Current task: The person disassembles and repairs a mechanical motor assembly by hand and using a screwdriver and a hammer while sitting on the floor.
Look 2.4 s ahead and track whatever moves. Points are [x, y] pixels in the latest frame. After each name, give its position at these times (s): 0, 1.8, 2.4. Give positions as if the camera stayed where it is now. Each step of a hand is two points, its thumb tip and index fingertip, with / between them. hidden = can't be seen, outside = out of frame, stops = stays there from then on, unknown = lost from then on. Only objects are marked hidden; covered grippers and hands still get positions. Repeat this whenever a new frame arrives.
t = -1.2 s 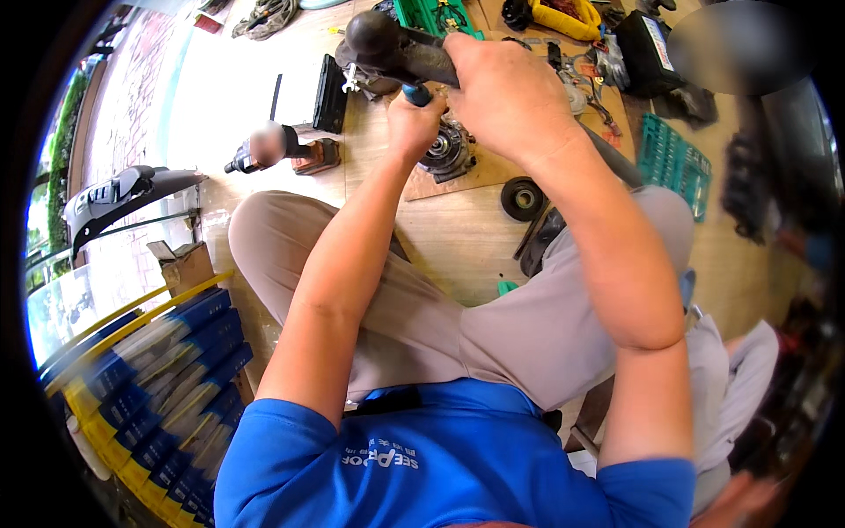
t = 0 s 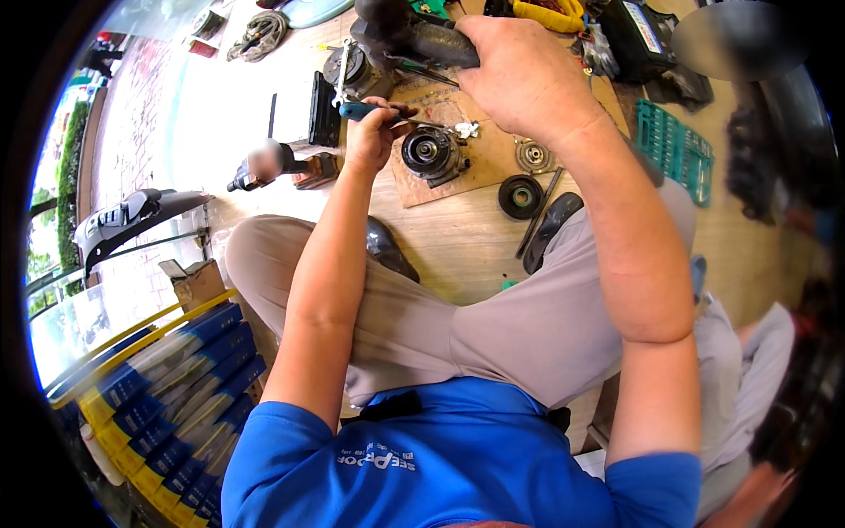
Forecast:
dark ball-peen hammer: [429, 42] [391, 80] [395, 78]
blue-handled screwdriver: [374, 114] [404, 108] [400, 106]
left hand: [392, 111]/[387, 106] [426, 109]/[423, 112] [421, 108]/[424, 108]
right hand: [465, 70]/[468, 46] [433, 92]/[432, 83] [436, 91]/[438, 82]

